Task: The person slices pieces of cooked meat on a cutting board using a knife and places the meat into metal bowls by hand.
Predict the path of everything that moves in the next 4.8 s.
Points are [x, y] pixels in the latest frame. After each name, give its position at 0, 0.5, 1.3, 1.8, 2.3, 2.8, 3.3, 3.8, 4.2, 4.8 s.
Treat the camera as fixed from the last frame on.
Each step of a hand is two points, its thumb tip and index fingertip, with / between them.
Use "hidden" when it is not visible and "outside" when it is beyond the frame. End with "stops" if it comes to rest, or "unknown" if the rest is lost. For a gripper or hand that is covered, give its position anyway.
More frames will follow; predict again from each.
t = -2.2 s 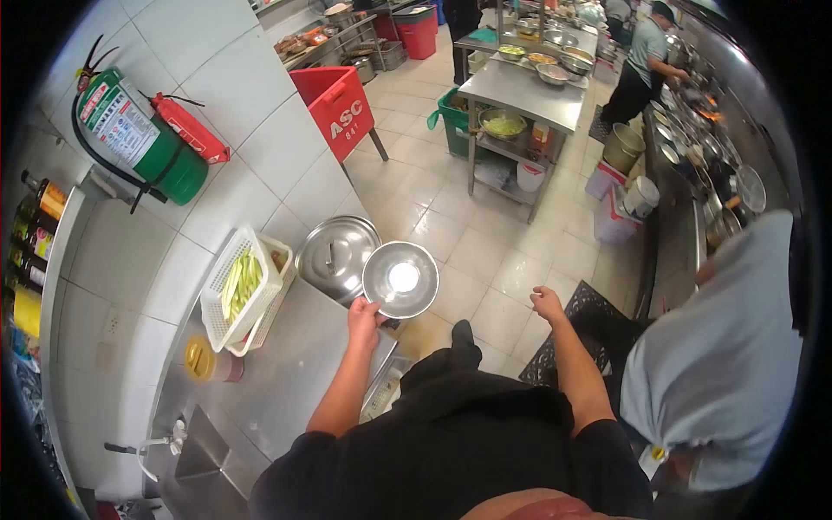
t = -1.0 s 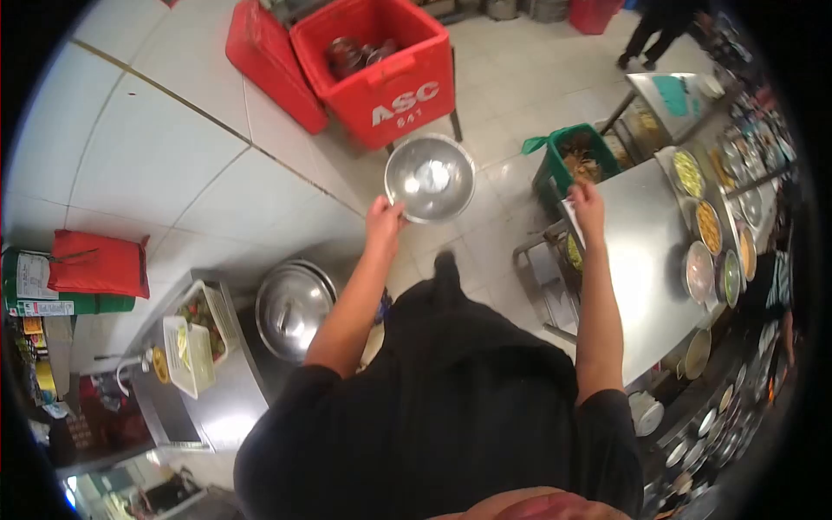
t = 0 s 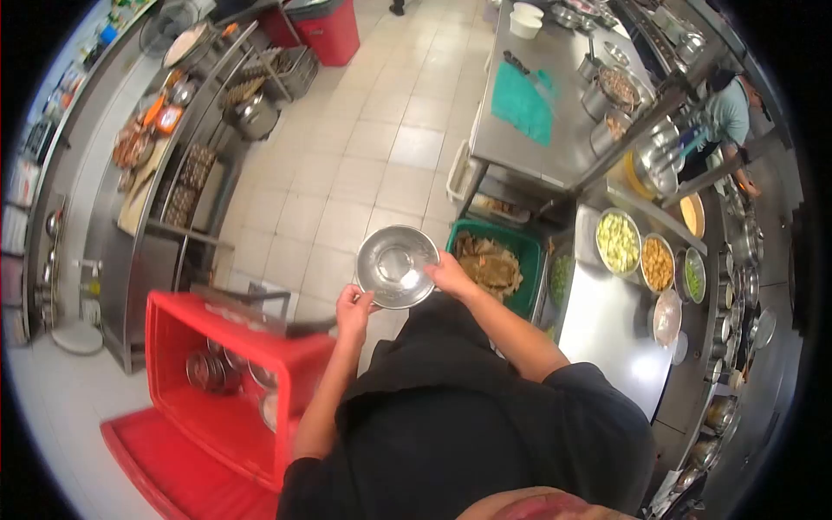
empty steel bowl: [398, 266] [544, 56] hidden hidden hidden hidden hidden hidden hidden hidden
piece of cooked meat: hidden hidden hidden hidden hidden hidden [132, 150] [133, 151] [123, 176] hidden
left hand: [370, 291]/[366, 294] [303, 217]/[306, 219] [196, 178]/[198, 179] [154, 187]/[156, 189] [130, 187]/[133, 183] [120, 173]/[118, 172] [132, 151]/[130, 148] [131, 152]/[132, 149] [120, 175]/[121, 172] [132, 202]/[132, 201]
right hand: [419, 268]/[417, 252] [549, 64]/[544, 75] [283, 121]/[285, 117] [189, 126]/[188, 126] [179, 141]/[177, 141] [142, 171]/[139, 168] [147, 166]/[148, 165] [149, 162]/[147, 162] [149, 162]/[149, 162] [141, 176]/[136, 174]

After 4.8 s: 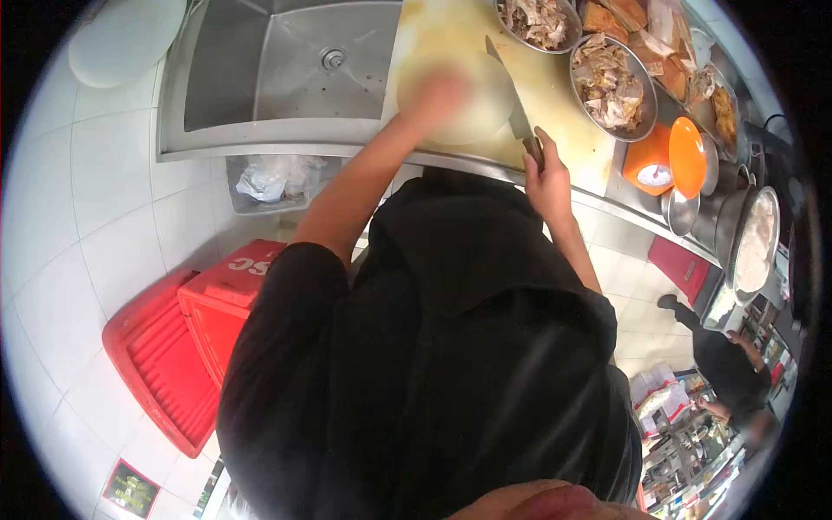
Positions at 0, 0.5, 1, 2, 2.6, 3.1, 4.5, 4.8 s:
chef's knife with brown handle: [515, 104] [493, 59] [488, 66] [499, 73] [478, 76] [475, 76] [507, 123] [476, 107]
left hand: [463, 89]/[465, 79] [455, 90]/[456, 84] [443, 105]/[444, 97] [455, 93]/[465, 84] [455, 92]/[458, 90] [455, 88]/[457, 87] [477, 83]/[471, 68] [482, 78]/[480, 65]
right hand: [529, 155]/[539, 128] [504, 117]/[505, 83] [502, 114]/[502, 79] [511, 118]/[511, 87] [500, 121]/[496, 89] [498, 119]/[492, 88] [518, 164]/[525, 139] [483, 142]/[490, 115]

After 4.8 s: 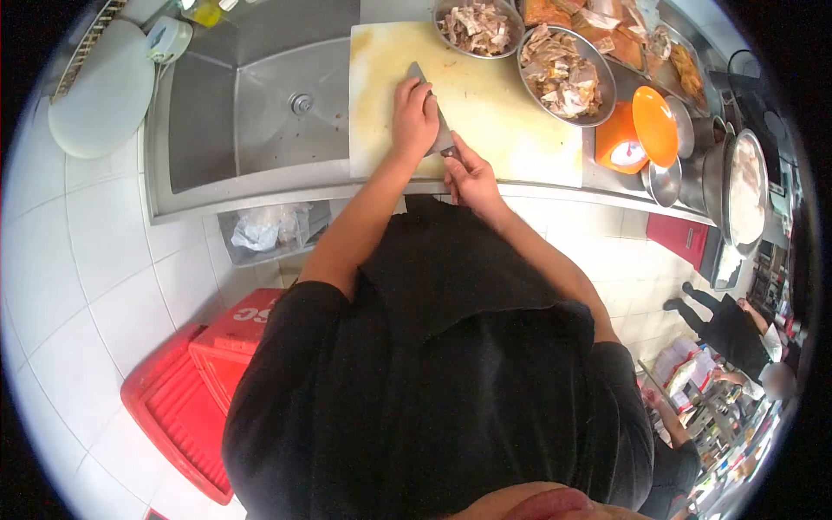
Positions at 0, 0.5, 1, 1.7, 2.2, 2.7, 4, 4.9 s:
chef's knife with brown handle: [438, 127] [511, 49] [525, 152] [526, 148] [511, 142] [437, 104] [424, 98] [420, 104]
piece of cooked meat: [428, 108] [484, 20] hidden hidden hidden hidden hidden hidden
pale piece of cooked meat: hidden hidden [545, 33] [543, 31] [428, 104] [419, 112] [422, 120] [416, 125]
left hand: [435, 99]/[431, 87] [476, 6]/outside [540, 27]/[545, 16] [534, 26]/[539, 20] [415, 90]/[414, 83] [403, 111]/[404, 105] [414, 114]/[416, 107] [411, 120]/[414, 113]
right hand: [447, 161]/[450, 133] [515, 100]/[525, 73] [539, 198]/[544, 167] [537, 193]/[545, 161] [524, 189]/[532, 158] [468, 143]/[460, 113] [456, 140]/[445, 109] [445, 146]/[441, 112]

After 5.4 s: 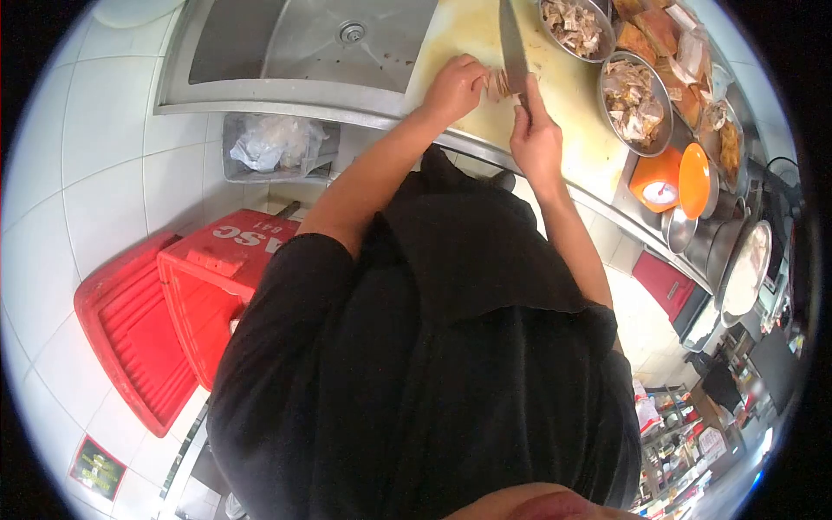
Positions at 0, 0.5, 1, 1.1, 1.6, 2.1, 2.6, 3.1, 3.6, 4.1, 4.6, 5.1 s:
chef's knife with brown handle: [514, 55] [513, 52] [491, 53] [507, 44] [551, 72] [556, 124] [514, 98] [623, 88] [606, 162] [606, 157] [587, 147] [546, 118]
pale piece of cooked meat: [498, 84] [493, 85] [492, 81] [492, 81] [492, 81] [504, 83] [519, 74] [629, 48] hidden hidden hidden hidden
browned piece of cooked meat: hidden hidden hidden hidden hidden hidden hidden hidden [625, 104] [616, 69] [500, 101] [501, 81]
left hand: [480, 78]/[487, 74] [473, 74]/[481, 71] [461, 74]/[465, 66] [460, 71]/[462, 64] [468, 70]/[469, 57] [495, 76]/[490, 58] [520, 71]/[517, 59] [607, 15]/[603, 12] [626, 101]/[637, 93] [615, 63]/[622, 54] [498, 88]/[497, 80] [497, 71]/[487, 60]
right hand: [519, 111]/[530, 77] [518, 110]/[531, 72] [506, 99]/[510, 65] [514, 100]/[524, 62] [554, 122]/[563, 91] [563, 162]/[570, 141] [515, 134]/[522, 110] [613, 134]/[629, 114] [600, 205]/[614, 177] [604, 198]/[615, 172] [593, 190]/[605, 159] [559, 164]/[564, 133]

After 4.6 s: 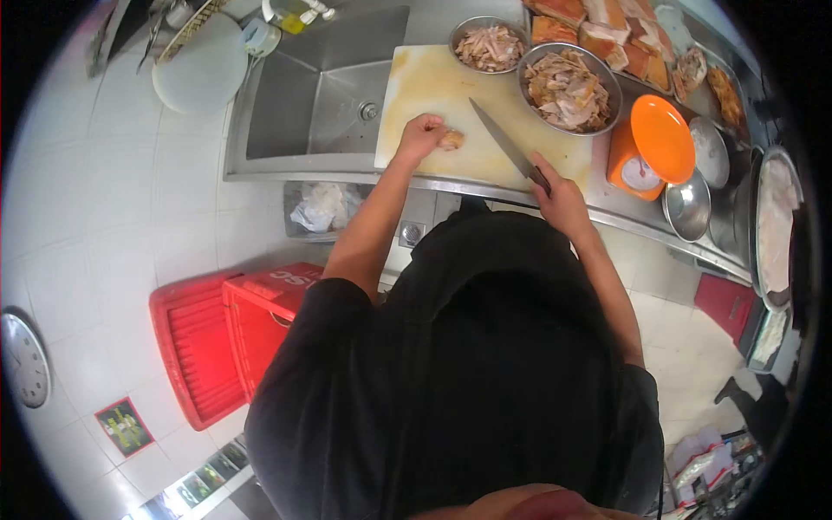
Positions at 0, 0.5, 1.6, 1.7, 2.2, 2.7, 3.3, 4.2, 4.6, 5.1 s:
chef's knife with brown handle: [510, 147] [461, 137] [439, 119] [437, 118] [440, 123] [427, 109] [431, 95] [445, 99] stops
browned piece of cooked meat: [450, 139] [447, 122] [449, 122] [449, 122] [452, 127] [443, 121] [425, 100] [448, 120] stops
left hand: [443, 129]/[442, 122] [439, 114]/[434, 109] [439, 114]/[438, 112] [439, 114]/[437, 112] [441, 116]/[441, 115] [433, 114]/[434, 112] [400, 132]/[402, 129] [441, 135]/[438, 125] [441, 140]/[442, 129] [439, 139]/[442, 130]
right hand: [535, 186]/[534, 152] [485, 171]/[480, 143] [466, 147]/[455, 121] [465, 146]/[454, 120] [467, 150]/[456, 125] [455, 147]/[446, 116] [460, 148]/[450, 113] [470, 142]/[463, 108] [473, 143]/[464, 111] [468, 137]/[458, 106]

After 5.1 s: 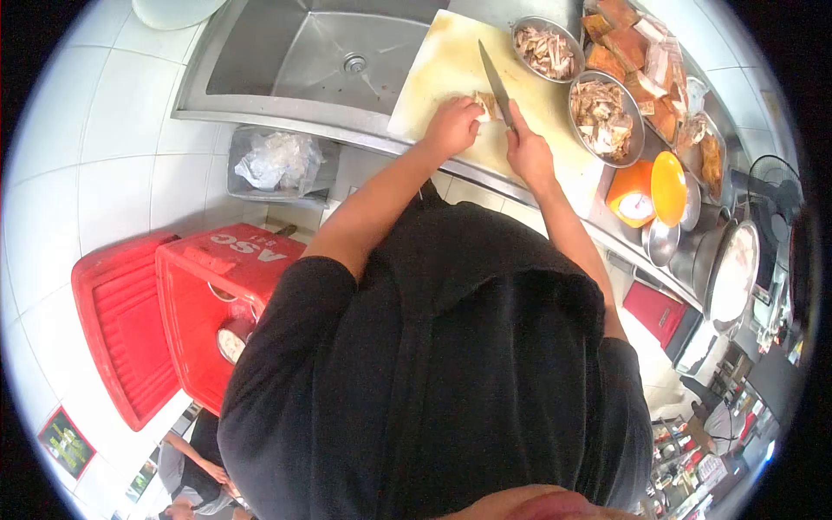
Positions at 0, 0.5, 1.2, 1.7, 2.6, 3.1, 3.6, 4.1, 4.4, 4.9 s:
chef's knife with brown handle: [498, 90] [494, 88] [512, 61] [478, 95] [475, 92] [470, 101] [469, 102] [498, 92] [502, 107] [512, 128]
left hand: [475, 123]/[482, 115] [474, 124]/[481, 117] [474, 122]/[478, 116] [472, 123]/[474, 119] [460, 122]/[462, 119] [463, 128]/[466, 125] [462, 129]/[466, 126] [467, 133]/[474, 122] [469, 123]/[473, 111] [489, 112]/[484, 94]
right hand: [512, 132]/[514, 99] [507, 134]/[509, 101] [514, 121]/[527, 85] [497, 140]/[497, 104] [491, 142]/[490, 105] [491, 148]/[488, 113] [487, 147]/[487, 110] [507, 137]/[516, 103] [520, 151]/[517, 117] [522, 163]/[529, 141]

